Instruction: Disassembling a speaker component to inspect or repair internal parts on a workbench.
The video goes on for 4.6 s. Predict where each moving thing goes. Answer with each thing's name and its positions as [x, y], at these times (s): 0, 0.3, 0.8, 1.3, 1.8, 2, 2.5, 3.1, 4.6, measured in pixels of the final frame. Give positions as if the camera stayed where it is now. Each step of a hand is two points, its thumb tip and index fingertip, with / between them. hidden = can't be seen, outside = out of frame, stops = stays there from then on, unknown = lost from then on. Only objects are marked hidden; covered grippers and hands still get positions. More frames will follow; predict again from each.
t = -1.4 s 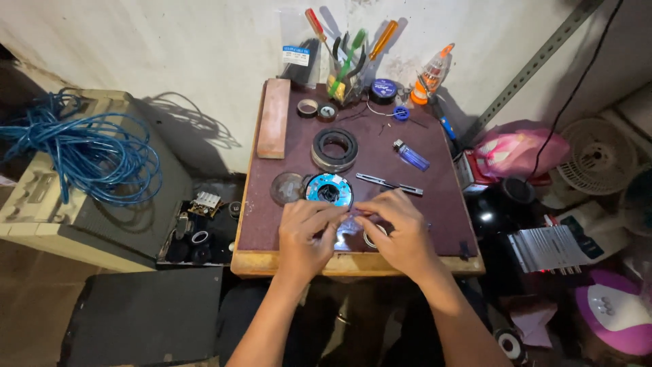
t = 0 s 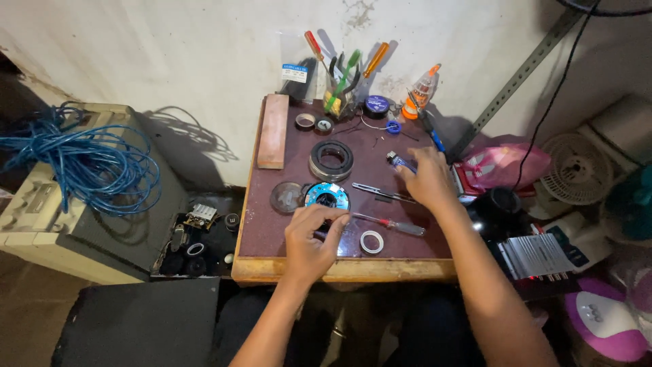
blue lighter: [401, 164] [405, 159] [417, 211] [391, 215] [391, 219] [385, 222] [373, 228] [374, 228] [401, 292]
right hand: [400, 168]/[410, 153] [400, 167]/[407, 157] [423, 182]/[403, 212] [393, 204]/[384, 202] [390, 198]/[383, 228] [378, 200]/[374, 228] [369, 212]/[362, 233] [372, 211]/[364, 232] [379, 300]/[370, 291]

